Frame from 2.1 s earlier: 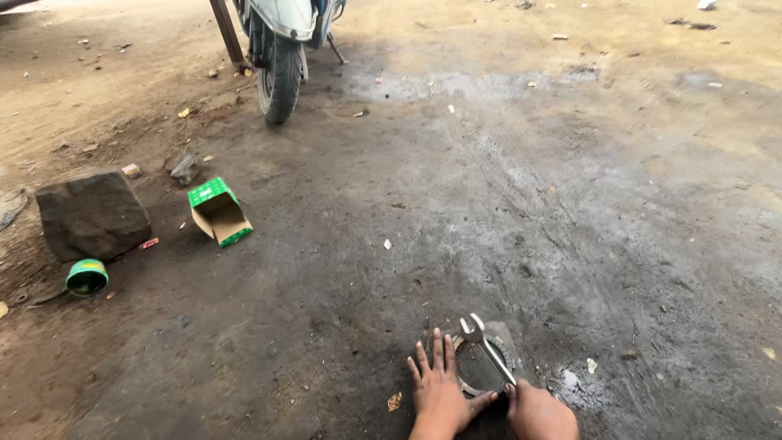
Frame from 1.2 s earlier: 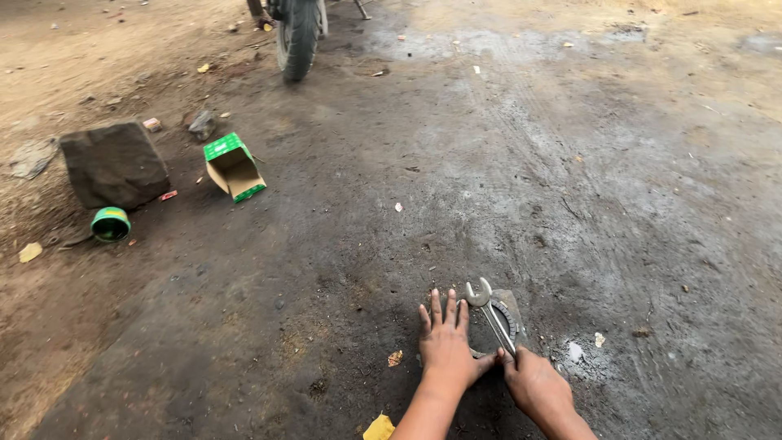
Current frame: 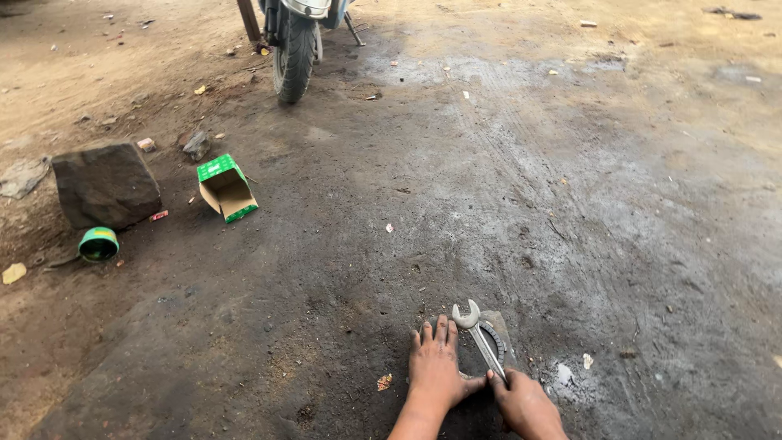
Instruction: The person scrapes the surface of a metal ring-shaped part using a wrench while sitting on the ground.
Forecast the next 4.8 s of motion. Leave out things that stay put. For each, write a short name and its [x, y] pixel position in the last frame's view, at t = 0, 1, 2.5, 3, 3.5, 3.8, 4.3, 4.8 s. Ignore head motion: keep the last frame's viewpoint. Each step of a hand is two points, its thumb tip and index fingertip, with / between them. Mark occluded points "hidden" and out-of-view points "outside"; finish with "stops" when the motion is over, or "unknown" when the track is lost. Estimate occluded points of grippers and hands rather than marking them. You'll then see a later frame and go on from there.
silver open-end wrench: [486, 351] [509, 338] [510, 311] [490, 322] [532, 332] [522, 341] [500, 351] [490, 352]
left hand: [487, 382]/[447, 319] [492, 381]/[448, 311] [495, 380]/[439, 305] [494, 383]/[437, 310] stops
right hand: [491, 375]/[497, 387] [511, 353]/[511, 379] [516, 335]/[516, 356] [504, 347]/[509, 363] [533, 352]/[528, 356] [527, 358]/[527, 341] [508, 368]/[504, 347] [493, 373]/[495, 353]

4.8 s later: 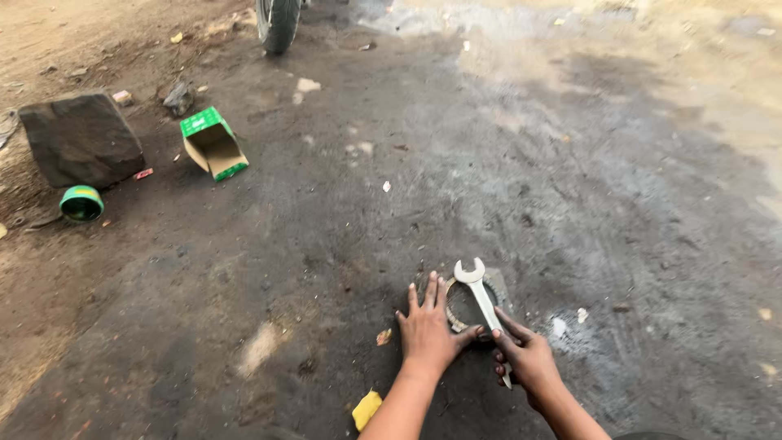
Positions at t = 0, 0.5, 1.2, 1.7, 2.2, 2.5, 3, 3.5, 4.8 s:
silver open-end wrench: [490, 314] [496, 291] [532, 286] [536, 280] [582, 294] [591, 320] [586, 358] [534, 348] [457, 277]
notched metal ring (clutch plate): [472, 306] [468, 309] [477, 305] [485, 317] [460, 306] [461, 320] [448, 337] [451, 330] [454, 311]
left hand: [481, 333]/[438, 278] [481, 336]/[434, 281] [484, 334]/[442, 278] [477, 304]/[454, 291] [429, 282]/[435, 281] [426, 317]/[437, 314] [417, 342]/[423, 330] [434, 304]/[416, 283] [465, 280]/[478, 277]
right hand: [494, 333]/[495, 315] [507, 330]/[512, 304] [532, 310]/[538, 288] [542, 302]/[542, 280] [584, 312]/[583, 291] [596, 339]/[593, 316] [596, 381]/[591, 356] [540, 363]/[538, 344] [510, 336]/[518, 315]

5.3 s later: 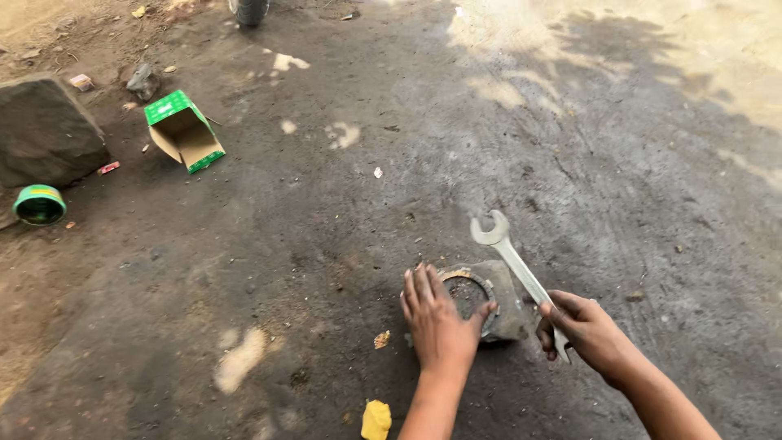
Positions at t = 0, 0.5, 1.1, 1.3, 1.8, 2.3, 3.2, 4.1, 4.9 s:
silver open-end wrench: [527, 279] [562, 293] [520, 307] [512, 300] [524, 287] [519, 307] [511, 292] [514, 306] [505, 307]
left hand: [499, 304]/[422, 267] [499, 313]/[437, 256] [492, 317]/[429, 261] [489, 314]/[427, 259] [487, 319]/[425, 264] [487, 331]/[426, 276] [487, 324]/[425, 272] [489, 322]/[424, 269] [495, 323]/[430, 267]
right hand: [541, 302]/[531, 314] [566, 332]/[560, 334] [537, 343]/[528, 307] [529, 345]/[516, 302] [535, 329]/[539, 293] [528, 341]/[530, 307] [527, 336]/[522, 298] [533, 341]/[522, 307] [518, 334]/[528, 331]

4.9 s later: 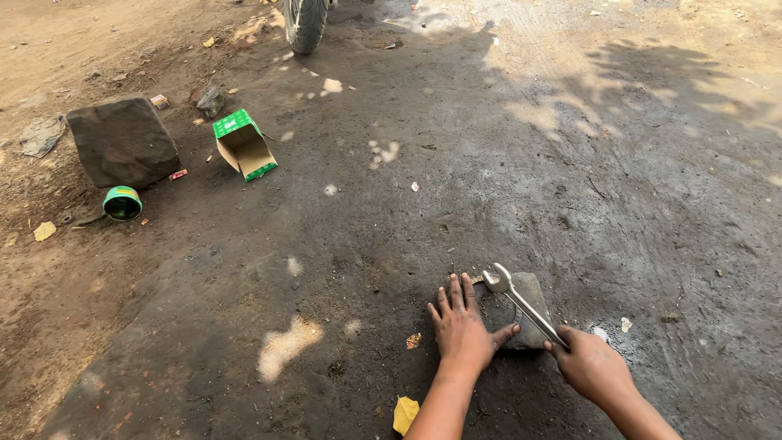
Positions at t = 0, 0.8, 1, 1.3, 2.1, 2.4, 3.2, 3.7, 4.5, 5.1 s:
silver open-end wrench: [533, 315] [546, 313] [560, 284] [544, 294] [561, 289] [551, 299] [554, 302] [595, 272] stops
notched metal ring (clutch plate): [491, 307] [493, 302] [491, 303] [492, 303] [491, 303] [492, 306] [492, 303] [502, 299] [504, 294] [502, 292]
left hand: [522, 330]/[459, 273] [521, 326]/[460, 272] [520, 323]/[457, 270] [520, 326]/[459, 273] [518, 325]/[458, 270] [521, 330]/[460, 274] [521, 323]/[460, 271] [531, 321]/[471, 266] [519, 327]/[480, 255] [524, 331]/[489, 253]
right hand: [546, 342]/[556, 341] [557, 325]/[570, 342] [570, 307]/[574, 318] [561, 317]/[569, 334] [571, 310]/[575, 332] [565, 318]/[572, 333] [563, 321]/[575, 339] [603, 286]/[604, 316] [599, 275]/[594, 304] [597, 278]/[593, 304]

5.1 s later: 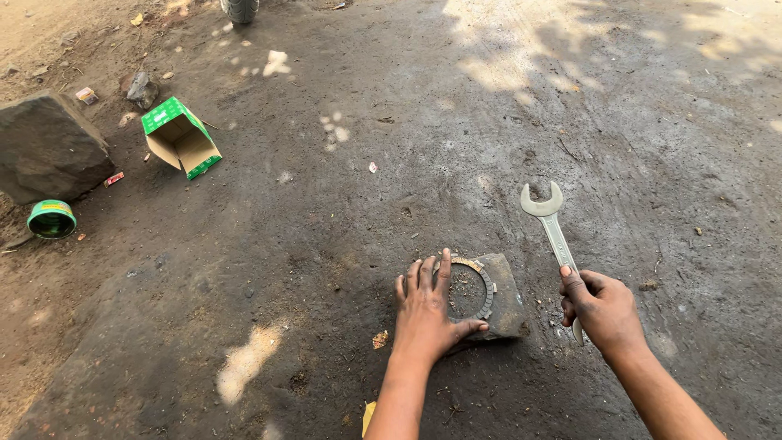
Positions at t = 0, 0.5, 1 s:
left hand: [487, 333]/[443, 248] [478, 330]/[435, 252] [464, 333]/[436, 252]

